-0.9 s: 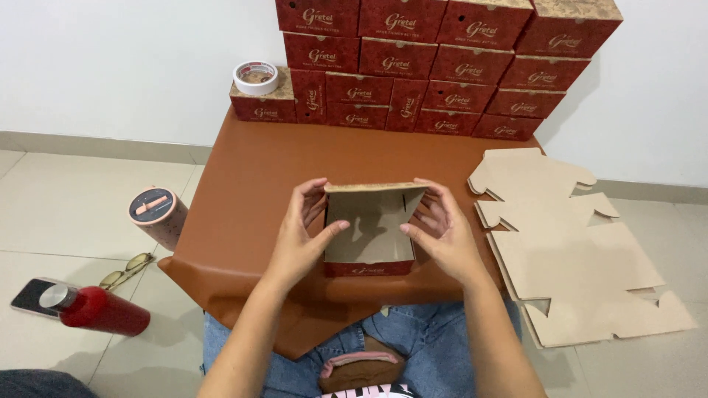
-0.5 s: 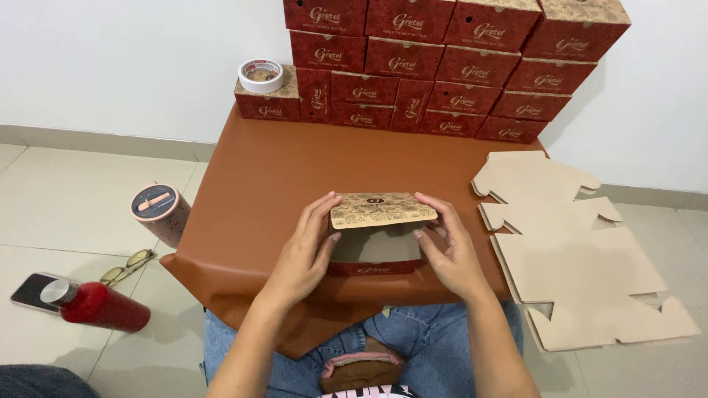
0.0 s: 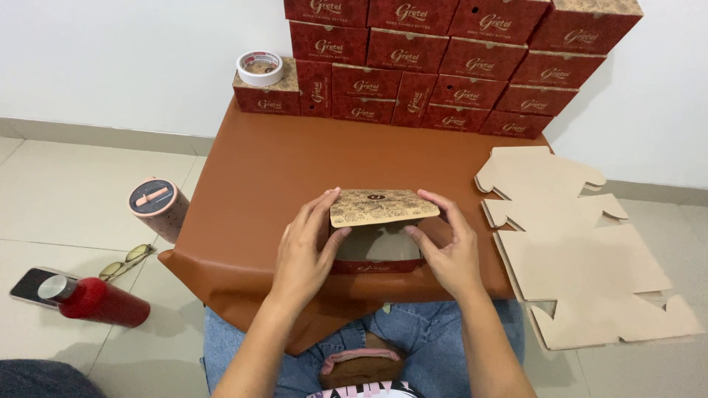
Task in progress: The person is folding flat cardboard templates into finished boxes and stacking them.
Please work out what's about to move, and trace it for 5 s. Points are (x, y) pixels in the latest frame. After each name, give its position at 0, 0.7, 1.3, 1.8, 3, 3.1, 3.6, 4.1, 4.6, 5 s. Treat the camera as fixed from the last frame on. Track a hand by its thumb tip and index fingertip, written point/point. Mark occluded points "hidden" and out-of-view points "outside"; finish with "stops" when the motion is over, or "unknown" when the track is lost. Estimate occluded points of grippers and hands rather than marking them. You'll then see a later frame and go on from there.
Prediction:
red cardboard box with tan patterned lid: (377, 230) (380, 230) (374, 227) (371, 227) (374, 225) (374, 224) (415, 89) outside outside outside
left hand: (347, 233)/(338, 192) (355, 258)/(346, 201) (342, 252)/(355, 233) (345, 267)/(354, 250) (341, 265)/(346, 243) (342, 272)/(339, 237) (367, 141)/(365, 93) outside outside outside
right hand: (404, 231)/(419, 194) (414, 249)/(417, 202) (415, 247)/(405, 227) (412, 257)/(401, 237) (409, 262)/(404, 230) (409, 263)/(404, 230) (441, 145)/(453, 110) outside outside outside

